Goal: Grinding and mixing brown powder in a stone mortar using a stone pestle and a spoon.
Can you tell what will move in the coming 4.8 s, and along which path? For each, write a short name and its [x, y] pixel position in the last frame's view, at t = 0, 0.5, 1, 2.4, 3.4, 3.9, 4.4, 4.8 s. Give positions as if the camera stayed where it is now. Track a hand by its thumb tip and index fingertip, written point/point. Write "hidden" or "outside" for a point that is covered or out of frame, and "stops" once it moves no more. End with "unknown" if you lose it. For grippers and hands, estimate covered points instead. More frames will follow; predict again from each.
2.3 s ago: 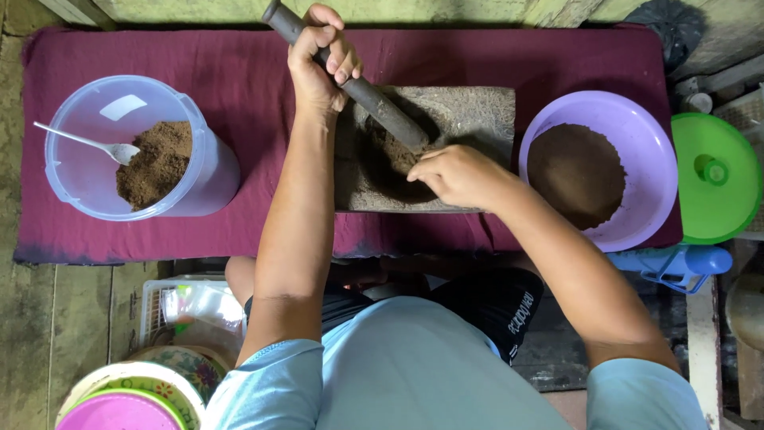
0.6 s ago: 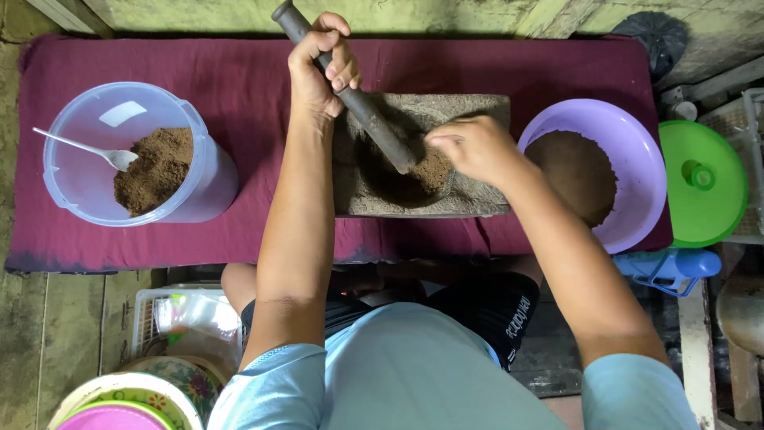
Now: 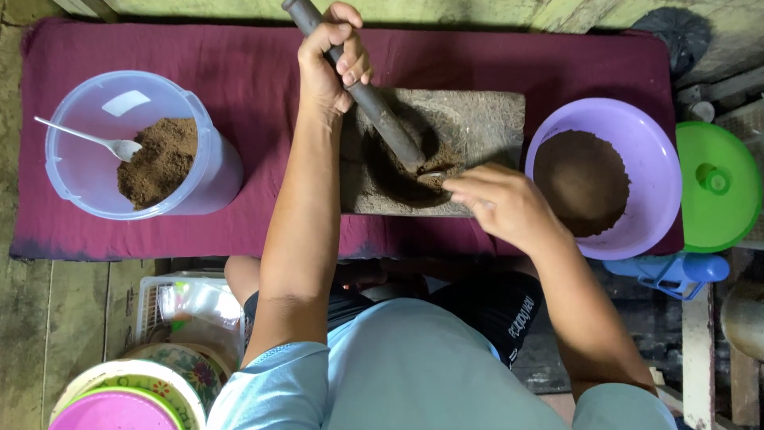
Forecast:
dark stone pestle: [357, 86] [358, 86] [357, 85] [407, 150] [395, 138] [381, 138] [379, 129] [381, 148]
metal spoon: [446, 174] [426, 176] [460, 162] [465, 129] [465, 127] [464, 125] [466, 118] [463, 125]
left hand: [347, 29]/[356, 25] [343, 32]/[347, 27] [346, 29]/[352, 25] [453, 145]/[464, 141] [424, 119]/[427, 115] [407, 119]/[409, 117] [388, 114]/[385, 113] [394, 128]/[393, 127]
right hand: [465, 194]/[445, 187] [435, 188]/[422, 179] [467, 155]/[457, 158] [477, 117]/[473, 123] [476, 117]/[474, 125] [477, 115]/[474, 125] [469, 115]/[464, 121] [473, 120]/[471, 128]

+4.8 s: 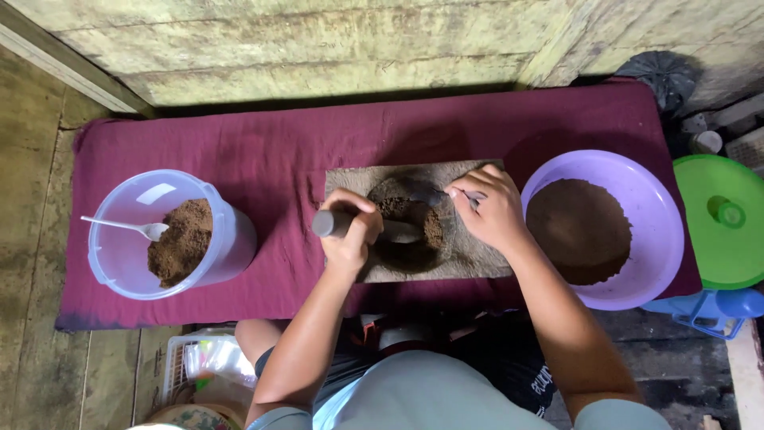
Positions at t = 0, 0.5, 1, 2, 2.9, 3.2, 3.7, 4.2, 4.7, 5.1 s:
dark stone pestle: [364, 228] [366, 219] [386, 234] [383, 218] [384, 237] [417, 232] [374, 235] [363, 244] [360, 247] [378, 232]
metal spoon: [444, 195] [445, 201] [447, 198] [446, 197] [451, 194] [462, 192] [445, 192] stops
left hand: [375, 210]/[373, 210] [393, 208]/[400, 207] [417, 219]/[427, 214] [414, 210]/[422, 206] [418, 222]/[426, 219] [448, 223]/[453, 223] [403, 223]/[406, 226] [394, 233]/[398, 234] [394, 232]/[395, 232] [412, 217]/[411, 220]

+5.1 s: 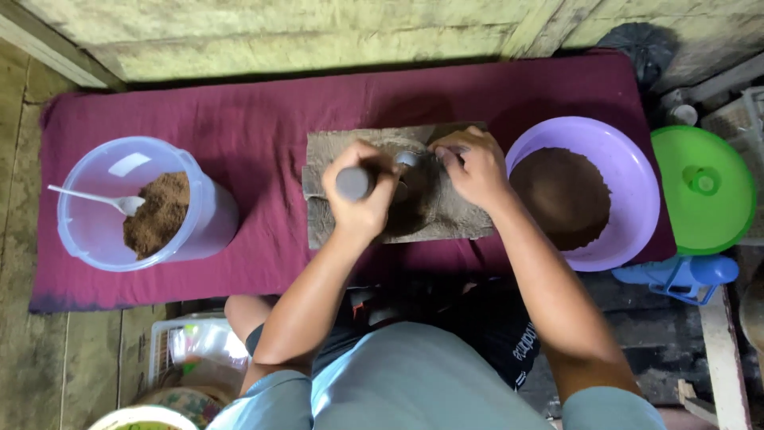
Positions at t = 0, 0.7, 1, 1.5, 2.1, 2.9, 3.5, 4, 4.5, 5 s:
dark stone pestle: [358, 184] [335, 141] [334, 152] [329, 150] [329, 151] [332, 155] [361, 199] [381, 223] [371, 205] [342, 200]
metal spoon: [427, 155] [421, 192] [408, 171] [401, 185] [425, 199] [430, 168] [430, 167] [431, 168] [430, 164] [425, 165]
left hand: [392, 168]/[391, 169] [332, 110]/[333, 100] [332, 124]/[341, 106] [326, 119]/[334, 99] [325, 122]/[335, 100] [341, 119]/[344, 103] [398, 189]/[402, 191] [427, 213]/[430, 217] [417, 194]/[423, 196] [378, 186]/[381, 183]
right hand: [437, 148]/[433, 149] [435, 196]/[432, 203] [422, 180]/[416, 186] [417, 193]/[404, 197] [433, 198]/[425, 197] [449, 172]/[434, 171] [439, 166]/[430, 163] [438, 165]/[431, 163] [439, 167]/[432, 164] [436, 164]/[425, 159]

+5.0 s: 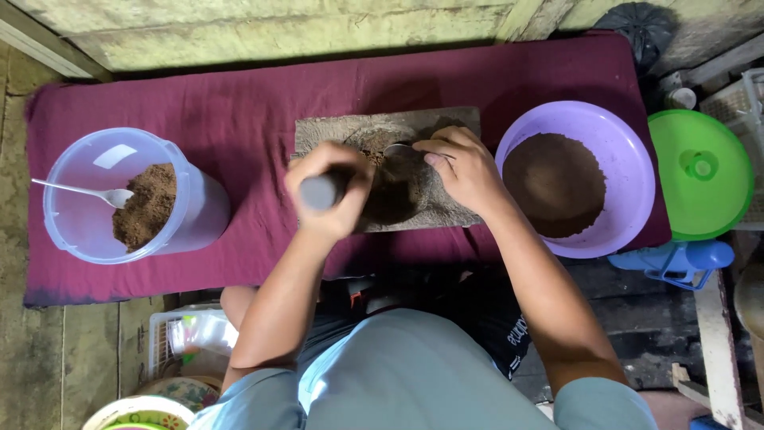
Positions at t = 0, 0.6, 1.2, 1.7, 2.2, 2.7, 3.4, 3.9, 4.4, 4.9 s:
dark stone pestle: [328, 189] [325, 194] [326, 207] [346, 206] [352, 188] [348, 176] [358, 178] [355, 146] [354, 156] [318, 173]
metal spoon: [417, 152] [419, 148] [421, 148] [422, 148] [424, 143] [422, 145] [423, 153] [416, 151] [419, 153] [388, 150]
left hand: [366, 174]/[368, 171] [350, 176]/[350, 168] [346, 196]/[345, 187] [384, 188]/[385, 186] [403, 169]/[400, 167] [387, 158]/[388, 154] [386, 162]/[393, 160] [385, 133]/[388, 128] [387, 144]/[391, 140] [330, 154]/[332, 145]
right hand: [428, 151]/[417, 146] [430, 153]/[420, 148] [430, 153]/[422, 147] [433, 150]/[423, 145] [434, 149]/[425, 143] [435, 147]/[421, 142] [431, 156]/[418, 150] [427, 158]/[419, 150] [430, 160]/[419, 151] [404, 160]/[389, 158]

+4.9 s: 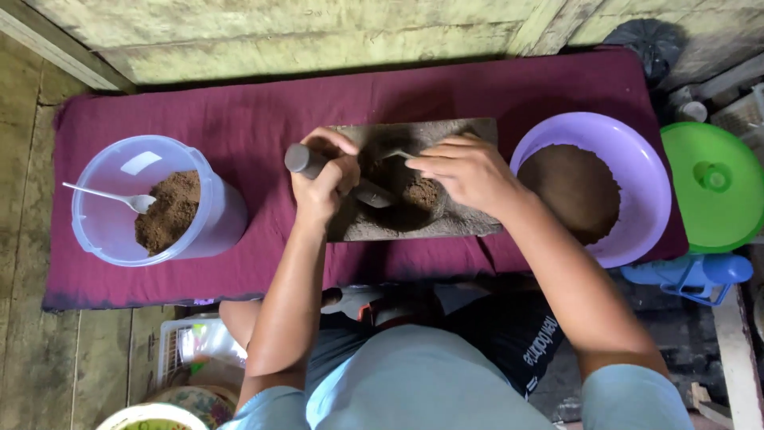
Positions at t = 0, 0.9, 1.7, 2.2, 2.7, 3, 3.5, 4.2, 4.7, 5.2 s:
dark stone pestle: [340, 178] [328, 190] [314, 216] [314, 210] [301, 208] [306, 202] [305, 200] [316, 206] [316, 203] [365, 170]
metal spoon: [407, 156] [418, 189] [407, 187] [408, 179] [410, 171] [408, 170] [426, 194] [411, 178] [425, 184] [419, 94]
left hand: [352, 159]/[355, 150] [345, 170]/[343, 169] [344, 202]/[338, 206] [347, 200]/[343, 202] [325, 193]/[321, 200] [333, 186]/[329, 192] [326, 182]/[320, 193] [338, 189]/[334, 199] [339, 185]/[335, 194] [399, 164]/[401, 161]
right hand: [423, 166]/[408, 165] [434, 196]/[421, 190] [420, 184]/[413, 194] [421, 163]/[424, 173] [432, 168]/[417, 168] [430, 172]/[410, 170] [438, 195]/[429, 196] [425, 170]/[424, 182] [439, 185]/[434, 194] [438, 97]/[422, 100]

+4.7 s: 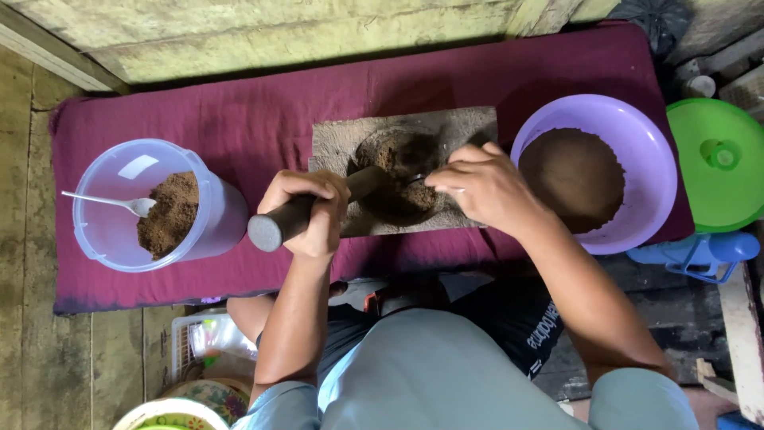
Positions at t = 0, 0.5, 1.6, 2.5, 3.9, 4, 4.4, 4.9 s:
dark stone pestle: [315, 207] [364, 169] [386, 152] [358, 162] [393, 175] [395, 158] [356, 169] [362, 188]
metal spoon: [425, 179] [417, 85] hidden hidden hidden hidden hidden hidden
left hand: [338, 187]/[334, 197] [399, 161]/[400, 159] [421, 144]/[429, 134] [384, 139]/[391, 126] [425, 160]/[441, 158] [420, 147]/[434, 142] [383, 159]/[398, 156] [393, 179]/[403, 181]
right hand: [439, 181]/[434, 189] [437, 88]/[421, 92] [423, 95]/[429, 106] [426, 97]/[433, 109] [431, 94]/[433, 106] [426, 95]/[434, 106] [426, 93]/[435, 112] [429, 91]/[439, 111]

